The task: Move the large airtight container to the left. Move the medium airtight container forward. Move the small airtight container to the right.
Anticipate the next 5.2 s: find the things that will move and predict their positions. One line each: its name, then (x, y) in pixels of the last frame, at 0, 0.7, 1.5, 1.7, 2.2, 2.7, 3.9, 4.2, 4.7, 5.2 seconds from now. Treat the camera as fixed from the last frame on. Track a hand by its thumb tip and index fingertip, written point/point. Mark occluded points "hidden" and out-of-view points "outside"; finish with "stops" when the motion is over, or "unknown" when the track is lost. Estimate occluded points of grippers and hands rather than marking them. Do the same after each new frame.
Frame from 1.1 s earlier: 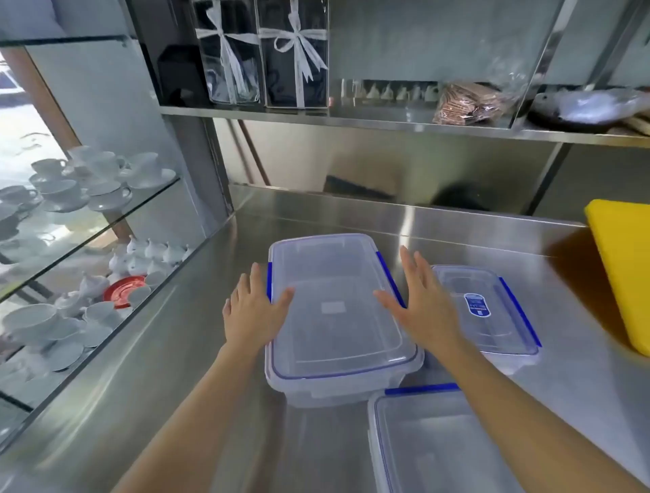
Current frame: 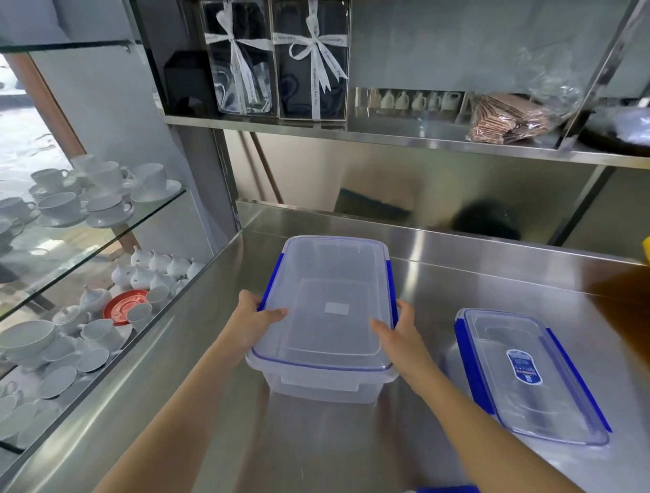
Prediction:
large clear container with blue clips: (327, 308) (315, 269) (303, 268) stops
small clear container with blue label: (528, 376) (528, 376) (518, 378) (518, 378) (442, 305) (413, 275) stops
medium clear container with blue clips: (445, 489) (445, 489) (445, 489) (445, 489) hidden hidden outside (506, 421) (519, 366) (507, 296)
left hand: (287, 309)/(265, 306) (297, 271)/(263, 257) (496, 373)/(452, 352) (498, 396)/(458, 377) (457, 359)/(416, 303) (405, 307)/(381, 271) (453, 470)/(412, 451) (520, 491)/(452, 434) (502, 395)/(488, 389) (495, 311)/(485, 318)
right hand: (368, 317)/(387, 299) (345, 272)/(364, 259) (528, 352)/(556, 338) (525, 367)/(552, 353) (455, 298)/(481, 303) (422, 276)/(445, 263) (513, 474)/(531, 474) (529, 456)/(559, 425) (556, 435)/(562, 377) (535, 334)/(542, 309)

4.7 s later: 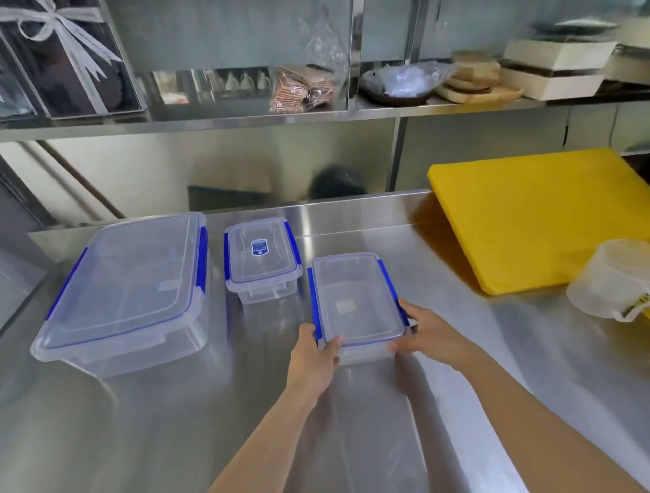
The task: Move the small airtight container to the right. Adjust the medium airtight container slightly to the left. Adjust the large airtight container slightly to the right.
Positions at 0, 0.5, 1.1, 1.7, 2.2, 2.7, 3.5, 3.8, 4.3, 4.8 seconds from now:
large clear container with blue clips: (128, 289) (128, 289) (128, 289) (128, 289) (128, 289) (128, 289) (128, 289) (128, 289) (143, 282) (172, 280)
small clear container with blue label: (261, 255) (261, 255) (261, 255) (261, 255) (265, 251) (302, 248) (313, 240) (294, 236) stops
medium clear container with blue clips: (355, 303) (342, 246) (346, 239) (408, 234) stops
left hand: (339, 334)/(329, 334) (330, 264)/(325, 273) (346, 258)/(326, 253) (411, 254)/(391, 249) (270, 244)/(239, 245) (295, 259)/(278, 256) (307, 252)/(285, 250) (226, 228)/(215, 222) (98, 297)/(75, 319) (123, 285)/(97, 296)
right hand: (381, 347)/(383, 299) (363, 272)/(367, 249) (361, 260)/(366, 240) (436, 245)/(435, 238) (347, 239)/(351, 228) (315, 256)/(322, 240) (327, 253)/(335, 236) (292, 244)/(301, 226) (179, 304)/(205, 267) (203, 304)/(219, 269)

